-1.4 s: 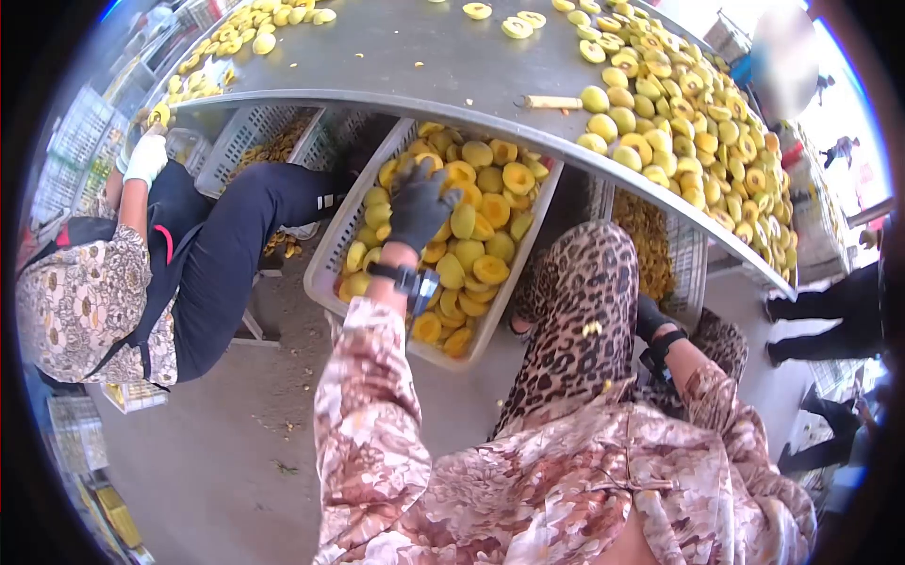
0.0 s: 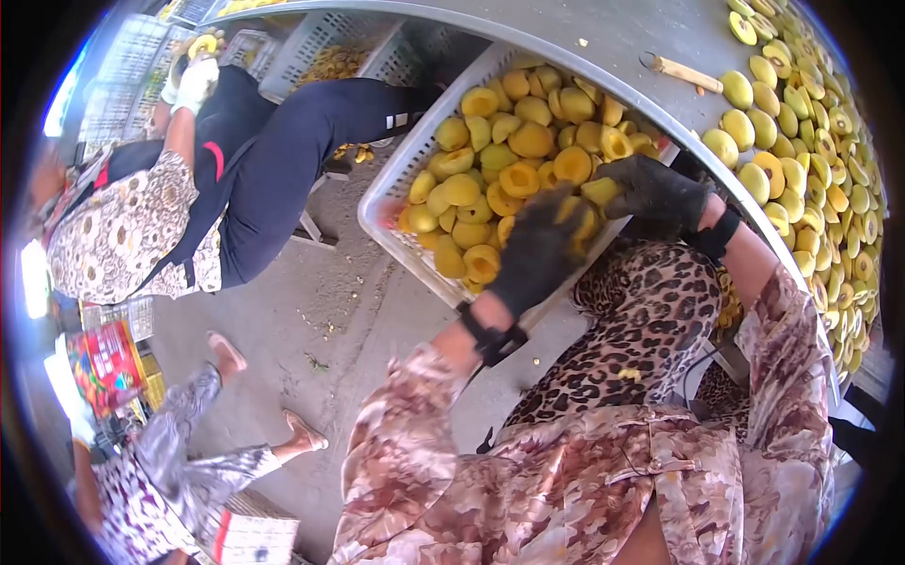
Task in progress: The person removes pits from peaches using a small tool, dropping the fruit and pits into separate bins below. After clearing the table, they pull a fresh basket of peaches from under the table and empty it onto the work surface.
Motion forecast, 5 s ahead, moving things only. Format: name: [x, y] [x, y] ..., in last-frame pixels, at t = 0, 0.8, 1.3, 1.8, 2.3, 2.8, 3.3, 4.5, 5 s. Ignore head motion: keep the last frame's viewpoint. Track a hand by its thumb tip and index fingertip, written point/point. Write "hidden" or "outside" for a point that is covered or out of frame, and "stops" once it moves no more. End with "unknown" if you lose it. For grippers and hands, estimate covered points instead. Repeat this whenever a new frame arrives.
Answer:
white plastic basket of peach halves: [512, 177] [512, 177] [512, 177] [513, 187] [511, 184] [512, 188] [524, 189] [539, 187] [537, 184]
left hand: [584, 258]/[583, 203] [487, 196]/[480, 151] [491, 209]/[493, 200] [413, 217]/[395, 196] [528, 294]/[523, 271] [420, 262]/[422, 255] [486, 246]/[459, 217] [483, 270]/[482, 258] [486, 273]/[478, 258]
right hand: [614, 216]/[602, 193] [585, 195]/[563, 167] [581, 186]/[569, 169] [595, 156]/[602, 154] [578, 199]/[571, 183] [701, 179]/[711, 163] [703, 167]/[703, 159] [699, 164]/[699, 160] [710, 185]/[719, 161]

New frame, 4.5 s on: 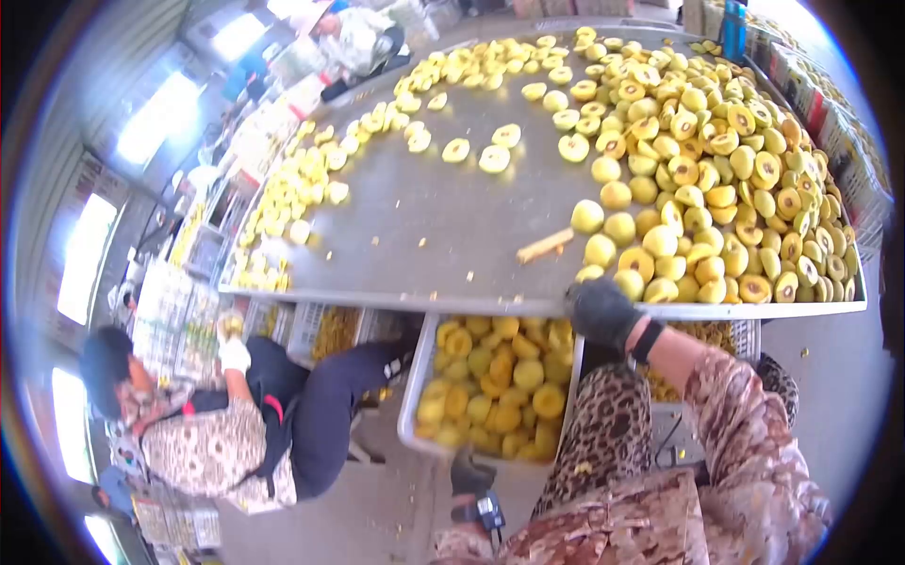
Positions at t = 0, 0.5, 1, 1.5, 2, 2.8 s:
left hand: [479, 452]/[477, 444] [493, 452]/[484, 444] [454, 454]/[435, 457] [554, 318]/[546, 304] [525, 319]/[516, 304] [534, 378]/[516, 344]
right hand: [572, 311]/[573, 307] [582, 323]/[579, 302] [675, 415]/[682, 400] [663, 420]/[668, 398] [663, 421]/[666, 404] [658, 415]/[665, 398]

